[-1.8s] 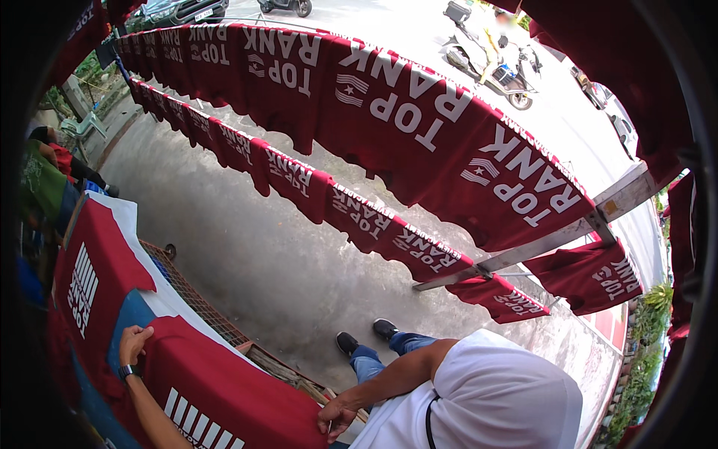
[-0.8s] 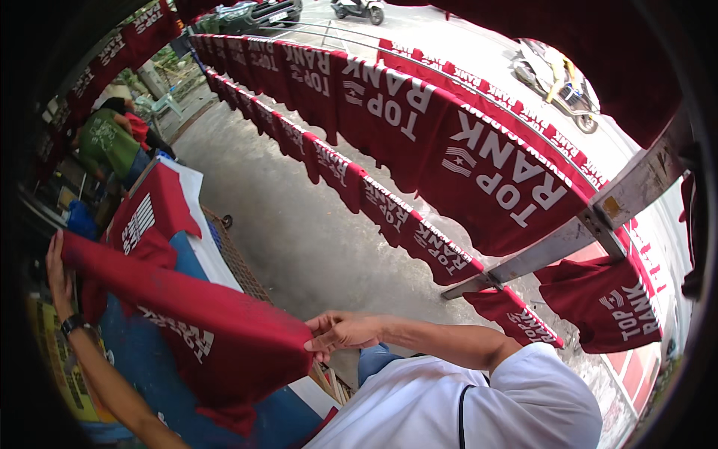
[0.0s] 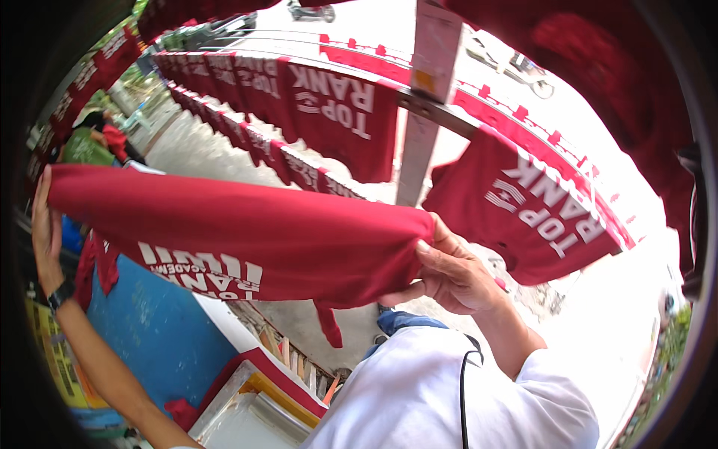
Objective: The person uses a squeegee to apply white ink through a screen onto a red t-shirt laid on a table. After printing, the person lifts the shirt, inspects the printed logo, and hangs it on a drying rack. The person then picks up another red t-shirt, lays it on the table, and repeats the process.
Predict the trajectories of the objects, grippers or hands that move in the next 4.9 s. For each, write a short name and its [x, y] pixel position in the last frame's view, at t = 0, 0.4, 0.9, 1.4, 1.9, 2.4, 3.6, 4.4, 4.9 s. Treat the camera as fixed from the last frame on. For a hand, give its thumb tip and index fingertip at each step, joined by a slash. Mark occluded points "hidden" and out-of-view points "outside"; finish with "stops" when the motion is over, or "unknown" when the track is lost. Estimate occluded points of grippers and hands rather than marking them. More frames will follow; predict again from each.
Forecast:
red t-shirt with white logo: [230, 241] [354, 300] [512, 315] [587, 306] [629, 230] [634, 136] [432, 9] outside outside
left hand: [46, 175]/[54, 162] [161, 218]/[166, 219] [412, 294]/[411, 299] [553, 280]/[551, 286] [605, 181]/[602, 186] [581, 83]/[576, 81] outside outside outside
right hand: [422, 243]/[397, 211] [489, 317]/[476, 304] [574, 321]/[567, 318] [641, 316]/[640, 310] [682, 266]/[683, 264] [666, 158]/[665, 158] [478, 9]/[473, 10] outside outside

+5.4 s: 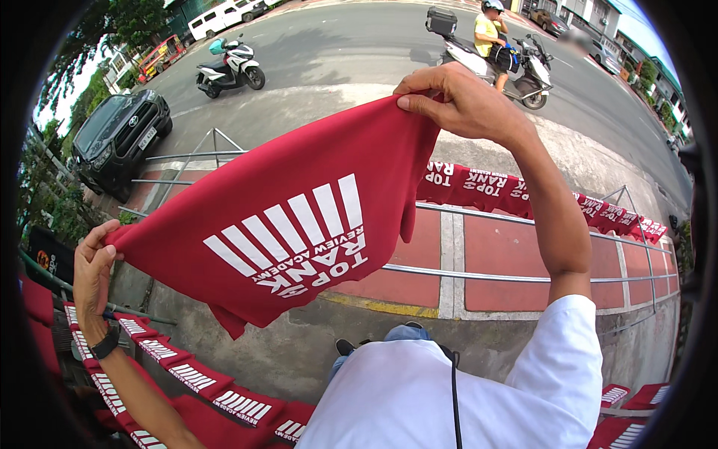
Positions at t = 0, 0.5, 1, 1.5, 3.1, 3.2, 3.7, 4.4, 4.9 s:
red t-shirt with white logo: [292, 224] [260, 188] [267, 190] [256, 186] [269, 179] [277, 172] [301, 167] [322, 169] [330, 163]
left hand: [111, 247]/[116, 222] [111, 183]/[116, 164] [121, 187]/[124, 171] [128, 176]/[129, 164] [175, 149]/[178, 146] [188, 138]/[191, 135] [234, 148]/[236, 147] [270, 150]/[273, 150] [285, 137]/[287, 136]
right hand: [401, 104]/[401, 102] [351, 84]/[351, 84] [335, 117]/[336, 119] [316, 111]/[320, 107] [311, 127]/[315, 125] [325, 120]/[328, 118] [346, 146]/[349, 141] [362, 148]/[364, 144] [373, 139]/[372, 134]

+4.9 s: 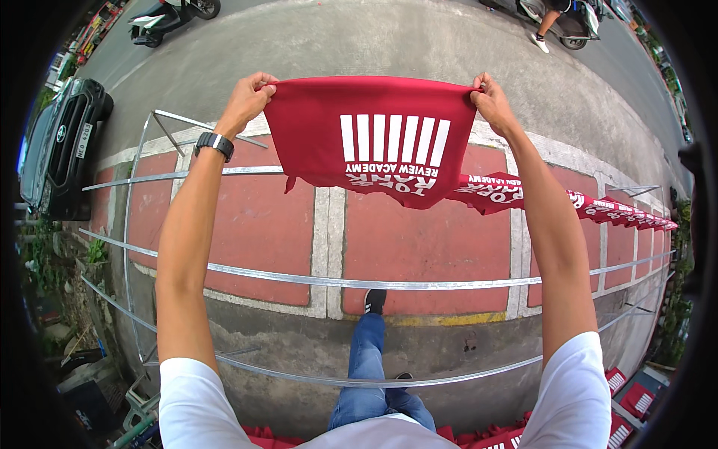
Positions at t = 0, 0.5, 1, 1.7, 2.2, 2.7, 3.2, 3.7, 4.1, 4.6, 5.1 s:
red t-shirt with white logo: [379, 137] [369, 174] [369, 174] [369, 174] [369, 174] hidden hidden hidden hidden hidden hidden
left hand: [273, 87]/[278, 86] [323, 95]/[313, 77] [421, 329]/[422, 320] [566, 387]/[568, 376] [622, 360]/[622, 354] [627, 337]/[626, 333] [641, 308]/[630, 306] [668, 327]/[665, 322] [650, 353]/[647, 350] [640, 381]/[637, 379] [622, 419]/[620, 419]
right hand: [471, 95]/[472, 85] [462, 114]/[466, 93] [560, 318]/[574, 304] [531, 430]/[535, 425] [494, 430]/[491, 429] [541, 411]/[538, 410] [629, 367]/[627, 368] [601, 375]/[595, 378] [618, 365]/[613, 365] [635, 335]/[632, 334] [616, 375]/[615, 373]

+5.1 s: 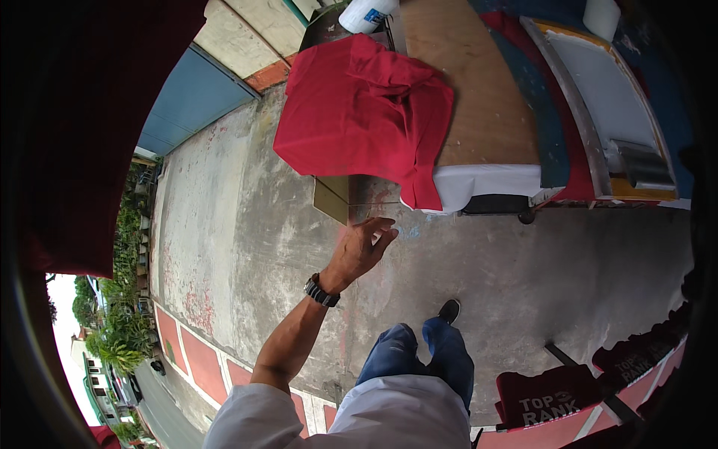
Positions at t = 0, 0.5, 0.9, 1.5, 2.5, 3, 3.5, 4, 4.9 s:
plain red t-shirt: [359, 112] [359, 112] [385, 120] [421, 112] [383, 108] [367, 88] [376, 103] [373, 112] [515, 284]
left hand: [394, 233]/[392, 223] [357, 73]/[355, 86] [377, 47]/[381, 52] [454, 66]/[440, 38] [459, 63]/[448, 44] [415, 70]/[411, 59] [328, 58]/[328, 52] [315, 46]/[314, 48] [541, 146]/[527, 150]
right hand: [510, 398]/[509, 397] [506, 353]/[510, 352] [486, 261]/[492, 258] [462, 322]/[468, 321] [405, 386]/[406, 388] [489, 328]/[501, 321] [421, 42]/[439, 31] [413, 30]/[417, 32] [575, 368]/[587, 354]

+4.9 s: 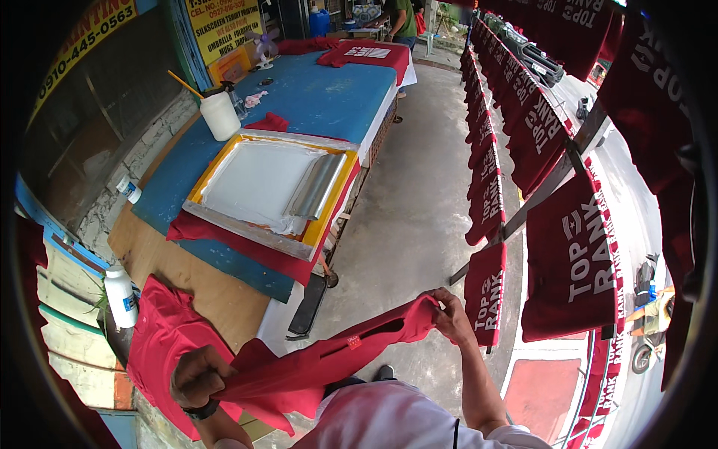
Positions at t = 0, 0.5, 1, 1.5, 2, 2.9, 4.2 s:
plain red t-shirt: [320, 365] [397, 243] [408, 138] [382, 108] [313, 126] [338, 160] [317, 137]
left hand: [214, 377]/[221, 368] [348, 257]/[347, 248] [355, 107]/[351, 111] [334, 41]/[333, 47] [262, 47]/[257, 56] [267, 103]/[260, 102] [351, 99]/[346, 99]
right hand: [428, 308]/[421, 297] [454, 154]/[448, 153] [458, 57]/[455, 55] [424, 9]/[422, 11] [325, 12]/[327, 14] [317, 66]/[314, 61] [390, 86]/[394, 93]

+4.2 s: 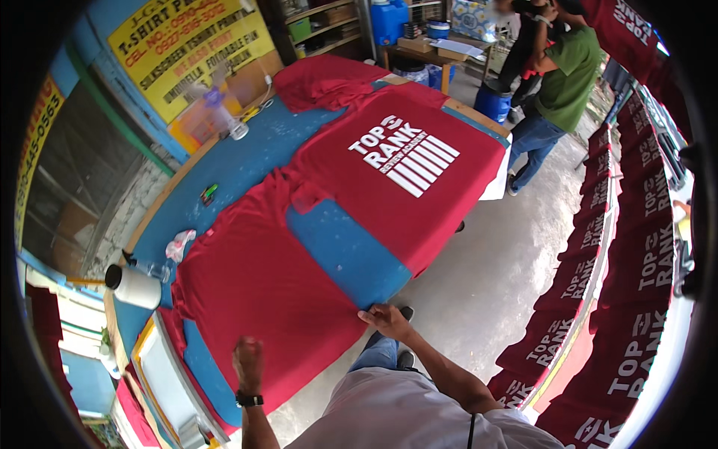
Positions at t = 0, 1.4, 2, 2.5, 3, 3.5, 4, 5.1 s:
plain red t-shirt: [267, 297] [232, 233] stops
red t-shirt with white logo: [402, 163] [421, 169] [436, 149] [504, 135] [566, 127] [611, 246] [602, 376] [533, 442]
left hand: [259, 344]/[252, 341] [492, 144]/[487, 141] [501, 92]/[498, 96] [490, 4]/[491, 9] outside [574, 21]/[582, 20] [639, 176]/[643, 188] [619, 363]/[624, 358]
right hand: [364, 310]/[372, 318] [402, 281]/[398, 279] [415, 285]/[413, 282] [588, 273]/[584, 254] [677, 277]/[675, 256] [613, 409]/[612, 402] outside outside

